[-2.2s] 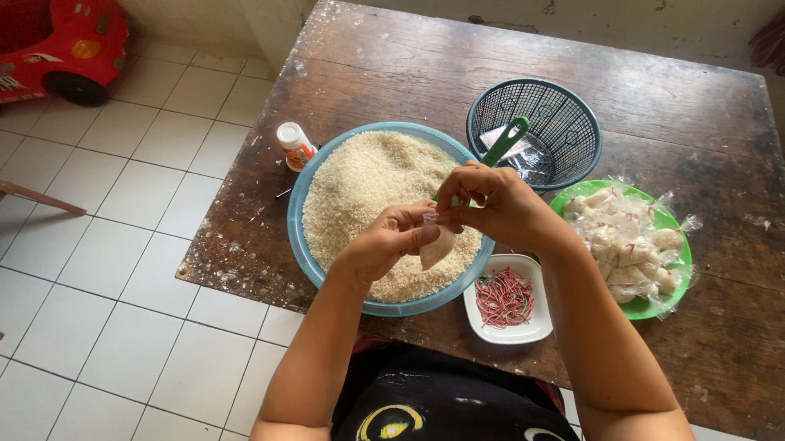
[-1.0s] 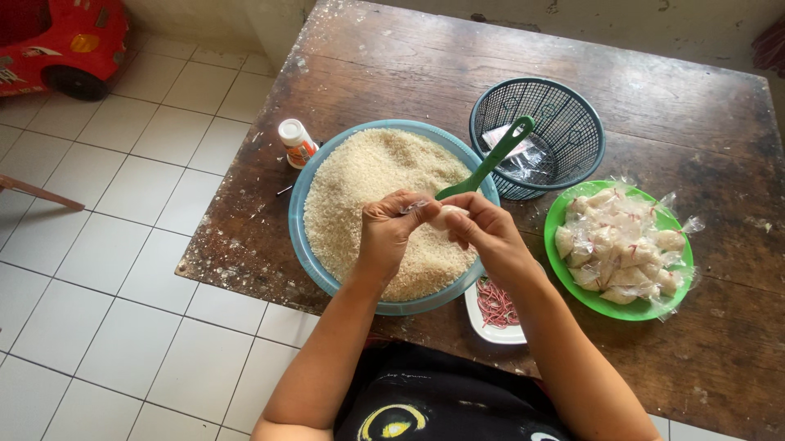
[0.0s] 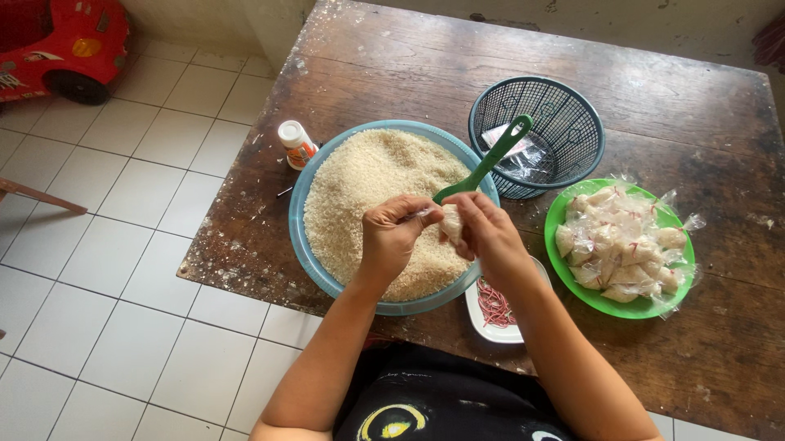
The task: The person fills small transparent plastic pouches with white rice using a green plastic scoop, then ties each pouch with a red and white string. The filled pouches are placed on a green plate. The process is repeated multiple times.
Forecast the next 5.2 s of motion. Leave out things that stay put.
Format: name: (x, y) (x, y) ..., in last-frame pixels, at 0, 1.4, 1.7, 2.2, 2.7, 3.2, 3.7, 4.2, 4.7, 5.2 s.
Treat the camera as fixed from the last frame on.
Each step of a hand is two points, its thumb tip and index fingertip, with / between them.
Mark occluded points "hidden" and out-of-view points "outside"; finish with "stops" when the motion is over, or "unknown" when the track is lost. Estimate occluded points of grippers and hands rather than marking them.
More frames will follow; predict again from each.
small rice-filled plastic pouch: (449, 222) (474, 230) (474, 230) (475, 230) (474, 230) (474, 230) (479, 240) (488, 262) (485, 250) (499, 258)
red and white string tie: hidden hidden hidden hidden hidden (510, 275) (510, 263) (481, 240) (483, 239) (480, 257)
left hand: (437, 216)/(439, 209) (461, 229)/(460, 220) (461, 229)/(460, 220) (461, 229)/(460, 220) (461, 230)/(460, 220) (461, 230)/(460, 221) (465, 236)/(466, 228) (477, 257)/(486, 248) (469, 248)/(471, 239) (482, 256)/(482, 251)
right hand: (462, 196)/(445, 200) (503, 300)/(513, 297) (519, 286)/(520, 285) (514, 285)/(522, 281) (513, 276)/(521, 270) (515, 280)/(519, 281) (520, 265)/(511, 262) (489, 243)/(494, 212) (499, 243)/(506, 216) (490, 265)/(489, 234)

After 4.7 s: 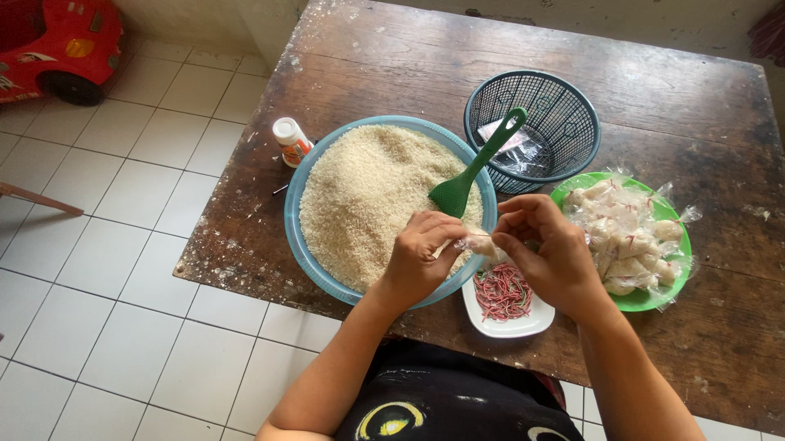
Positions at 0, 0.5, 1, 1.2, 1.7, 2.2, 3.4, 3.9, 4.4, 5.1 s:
small rice-filled plastic pouch: (482, 246) (495, 254) (468, 261) (477, 229) (495, 221) (487, 219) (488, 288) (481, 281) (467, 260) (464, 264)
red and white string tie: (480, 235) (477, 253) (474, 257) (469, 245) (482, 239) (479, 231) (483, 270) (475, 263) (474, 237) (465, 237)
left hand: (466, 244)/(468, 235) (478, 251)/(479, 247) (453, 256)/(463, 243) (464, 238)/(464, 234) (481, 231)/(481, 226) (472, 229)/(474, 226) (475, 281)/(482, 267) (476, 274)/(476, 262) (472, 247)/(470, 240) (458, 244)/(457, 238)
right hand: (496, 239)/(503, 212) (487, 261)/(486, 230) (485, 254)/(506, 222) (478, 258)/(515, 252) (487, 251)/(530, 250) (486, 241)/(520, 230) (500, 272)/(492, 265) (486, 266)/(478, 256) (478, 245)/(477, 210) (471, 250)/(474, 212)

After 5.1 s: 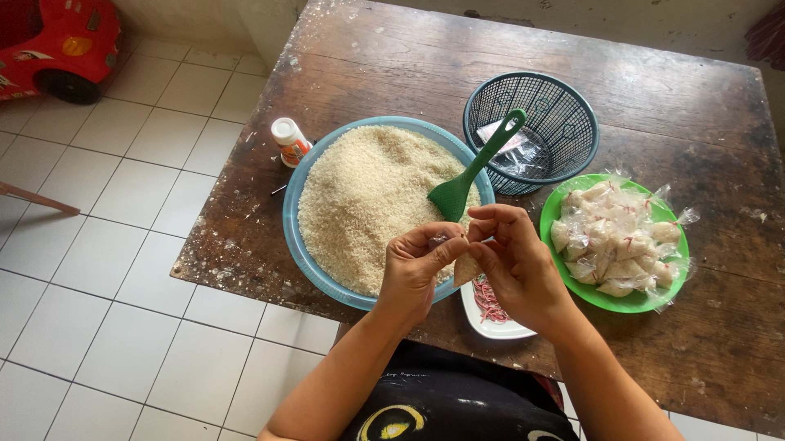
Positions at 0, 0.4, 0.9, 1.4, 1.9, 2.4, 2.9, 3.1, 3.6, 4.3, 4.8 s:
small rice-filled plastic pouch: (465, 265) (463, 265) (458, 256) (459, 256) (456, 257) (456, 256) (457, 251) (459, 251) (457, 250) (463, 256) (463, 255)
left hand: (458, 244)/(458, 239) (460, 246)/(463, 239) (457, 242)/(444, 230) (459, 247)/(457, 229) (454, 242)/(447, 235) (448, 238)/(440, 233) (453, 240)/(448, 233) (456, 241)/(457, 233) (463, 241)/(463, 237) (451, 244)/(452, 235) (447, 241)/(449, 231)
right hand: (472, 251)/(475, 213) (473, 251)/(479, 210) (468, 247)/(468, 236) (470, 246)/(471, 223) (468, 246)/(463, 237) (467, 246)/(465, 235) (467, 238)/(477, 221) (469, 237)/(498, 212) (463, 232)/(504, 207) (462, 245)/(458, 234) (471, 244)/(472, 237)

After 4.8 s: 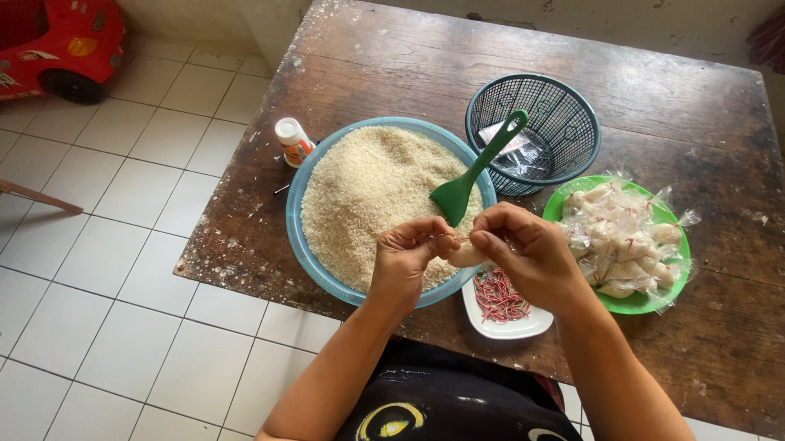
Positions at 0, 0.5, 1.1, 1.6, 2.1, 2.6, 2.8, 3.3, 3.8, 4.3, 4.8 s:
small rice-filled plastic pouch: (464, 254) (453, 247) (455, 262) (455, 258) (455, 254) (437, 242) (431, 235) (457, 231) (632, 266) (626, 267) hidden
red and white string tie: (464, 236) (450, 241) (455, 254) (462, 252) (456, 246) (446, 243) (436, 243) hidden hidden hidden hidden
left hand: (448, 239)/(450, 230) (450, 243)/(454, 235) (454, 253)/(459, 250) (455, 244)/(455, 238) (457, 248)/(454, 241) (448, 229)/(428, 205) (437, 221)/(421, 204) (474, 242)/(449, 204) (518, 281)/(522, 260) (524, 269)/(525, 244) (456, 206)/(451, 191)
right hand: (472, 242)/(472, 235) (464, 264)/(460, 243) (468, 265)/(465, 255) (465, 260)/(475, 249) (464, 262)/(467, 251) (449, 250)/(454, 251) (442, 254)/(446, 252) (456, 255)/(461, 226) (602, 263)/(623, 253) (603, 259)/(614, 263) (572, 162)/(574, 161)

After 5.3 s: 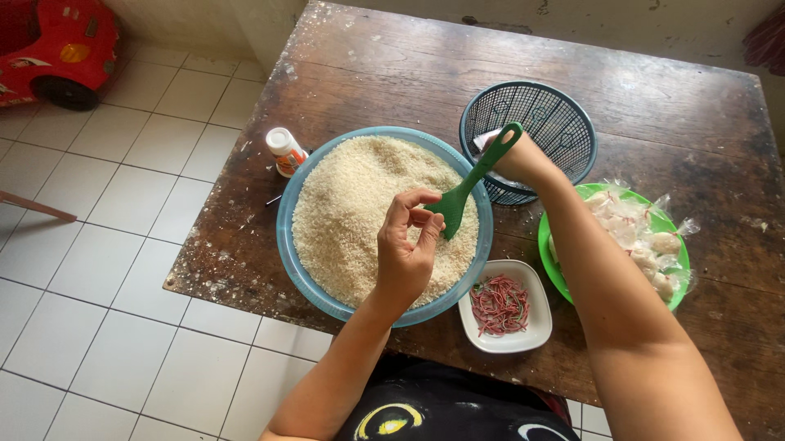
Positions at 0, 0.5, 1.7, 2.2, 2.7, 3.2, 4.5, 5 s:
green plastic scoop: (473, 176) (473, 176) (473, 176) (473, 176) (473, 176) (473, 176) (471, 194) (529, 157)
small clear plastic pouch: hidden (545, 183) (430, 237) (432, 234) (429, 243) (433, 208) (410, 209) (408, 207)
left hand: (442, 216)/(438, 199) (444, 217)/(442, 206) (420, 239)/(420, 239) (429, 241)/(425, 241) (426, 238)/(426, 238) (396, 207)/(402, 190) (379, 209)/(393, 205) (379, 208)/(393, 204)
right hand: (484, 160)/(485, 161) (566, 161)/(558, 164) (438, 232)/(439, 229) (444, 238)/(449, 225) (437, 250)/(437, 246) (438, 204)/(427, 194) (471, 186)/(472, 185) (561, 129)/(555, 133)

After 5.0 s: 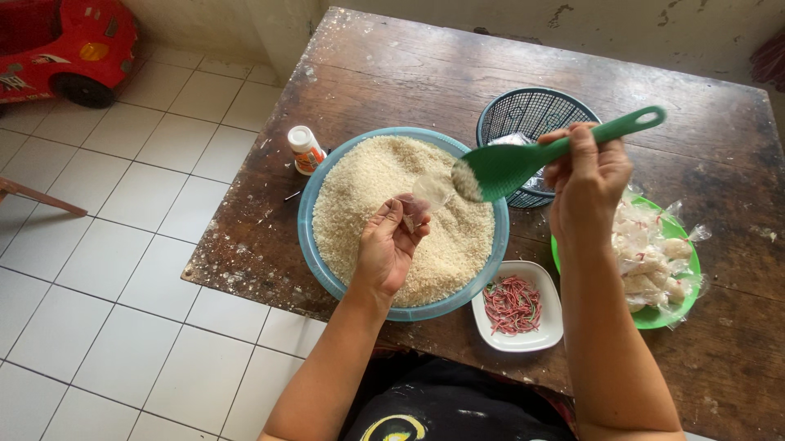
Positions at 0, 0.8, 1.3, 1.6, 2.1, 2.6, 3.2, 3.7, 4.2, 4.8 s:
green plastic scoop: (548, 153) (550, 147) (500, 168) (509, 171) (546, 130) (538, 116) (537, 121) (487, 158) (493, 163) (544, 115)
right hand: (580, 128)/(573, 132) (552, 149)/(553, 142) (496, 156)/(494, 158) (512, 156)/(509, 157) (578, 104)/(571, 109) (560, 96)/(549, 103) (537, 109)/(532, 110) (483, 148)/(481, 149) (494, 147)/(490, 152) (577, 83)/(567, 85)

